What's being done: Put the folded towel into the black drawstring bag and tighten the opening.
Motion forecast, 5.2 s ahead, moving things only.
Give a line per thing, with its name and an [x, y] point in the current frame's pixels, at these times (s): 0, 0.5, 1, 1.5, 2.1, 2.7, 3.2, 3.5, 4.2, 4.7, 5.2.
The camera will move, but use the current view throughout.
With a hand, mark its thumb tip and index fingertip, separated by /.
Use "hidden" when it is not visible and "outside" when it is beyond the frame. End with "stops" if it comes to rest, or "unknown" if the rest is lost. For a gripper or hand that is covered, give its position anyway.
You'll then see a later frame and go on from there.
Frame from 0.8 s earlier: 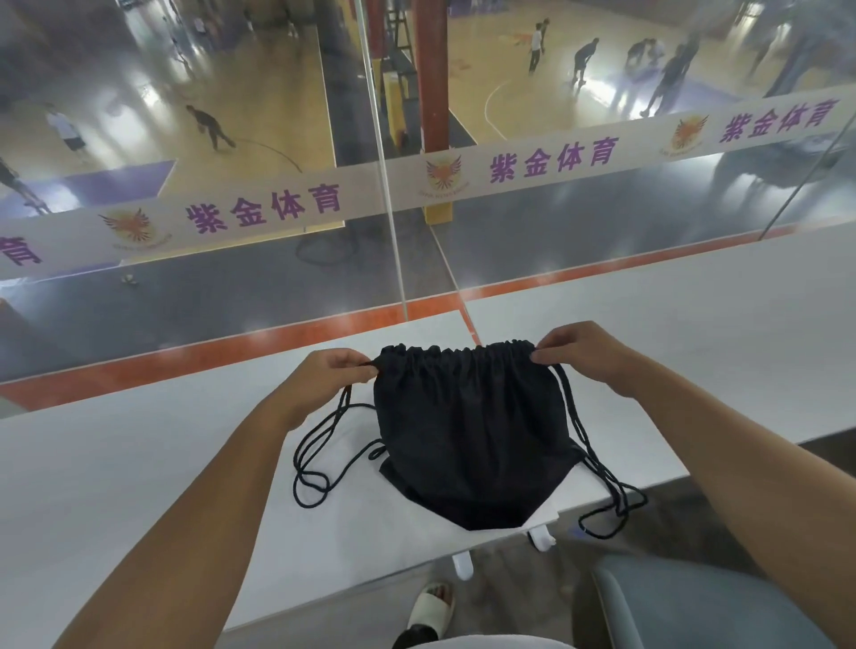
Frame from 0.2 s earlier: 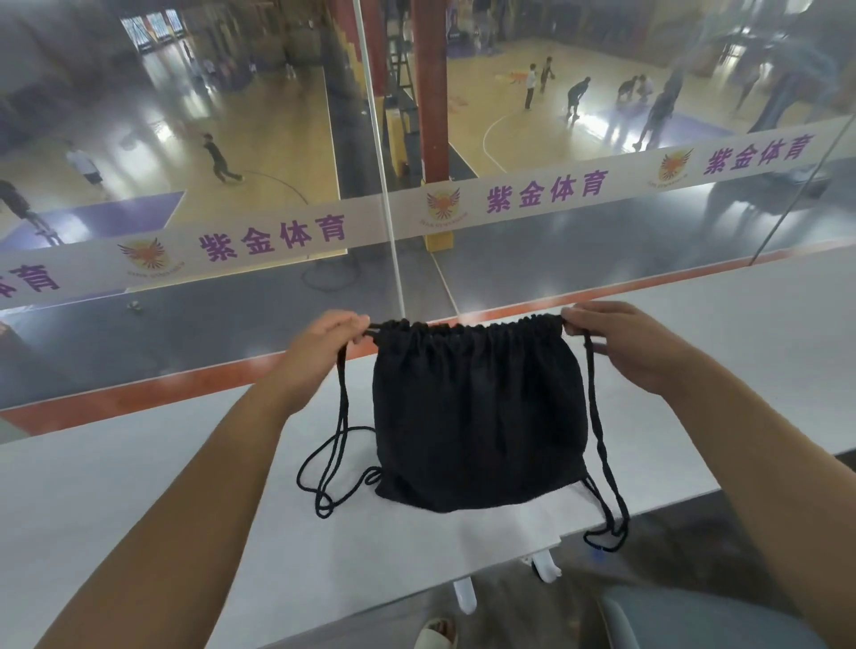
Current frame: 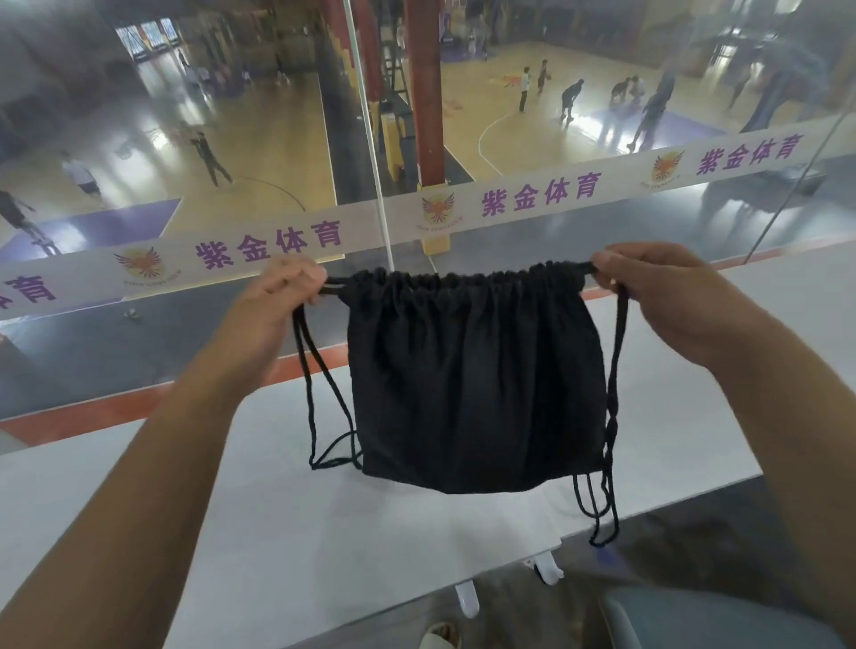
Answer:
black drawstring bag: [477, 379] [468, 469] [462, 478] [460, 450] [651, 544] hidden hidden hidden hidden hidden hidden
left hand: [323, 265]/[324, 284] [298, 380]/[298, 411] [408, 473]/[397, 428] [402, 427]/[411, 408] [550, 432]/[563, 411] unknown
right hand: [591, 252]/[597, 288] [594, 385]/[604, 410] [516, 480]/[520, 430] [532, 445]/[522, 430] outside unknown

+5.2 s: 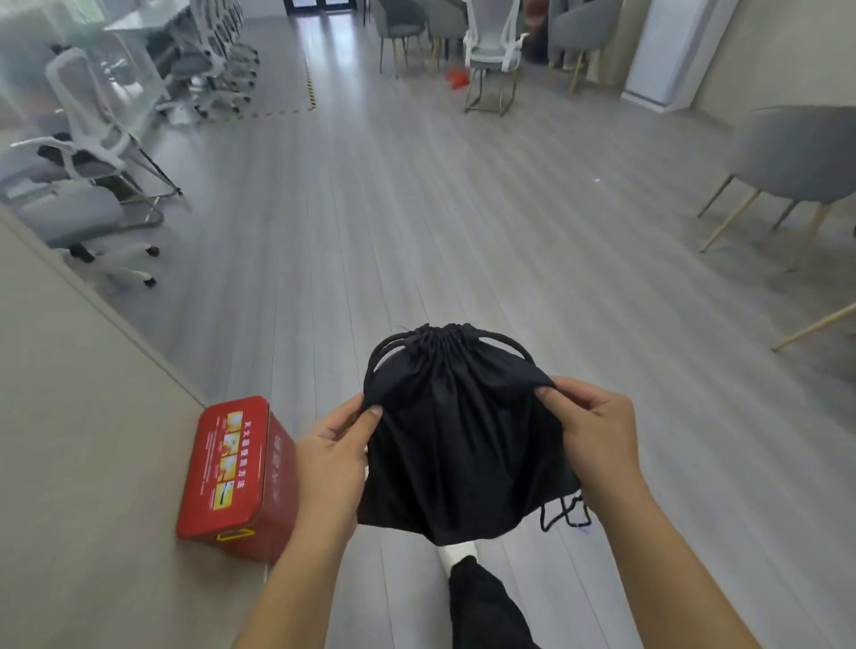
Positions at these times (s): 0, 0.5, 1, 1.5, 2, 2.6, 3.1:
black drawstring bag: [464, 435] [280, 200] [157, 140] outside outside outside outside
left hand: [377, 410]/[378, 387] [226, 208]/[223, 200] [106, 142]/[101, 139] outside outside outside outside
right hand: [538, 391]/[529, 379] [322, 179]/[312, 170] [179, 114]/[172, 112] outside outside outside outside

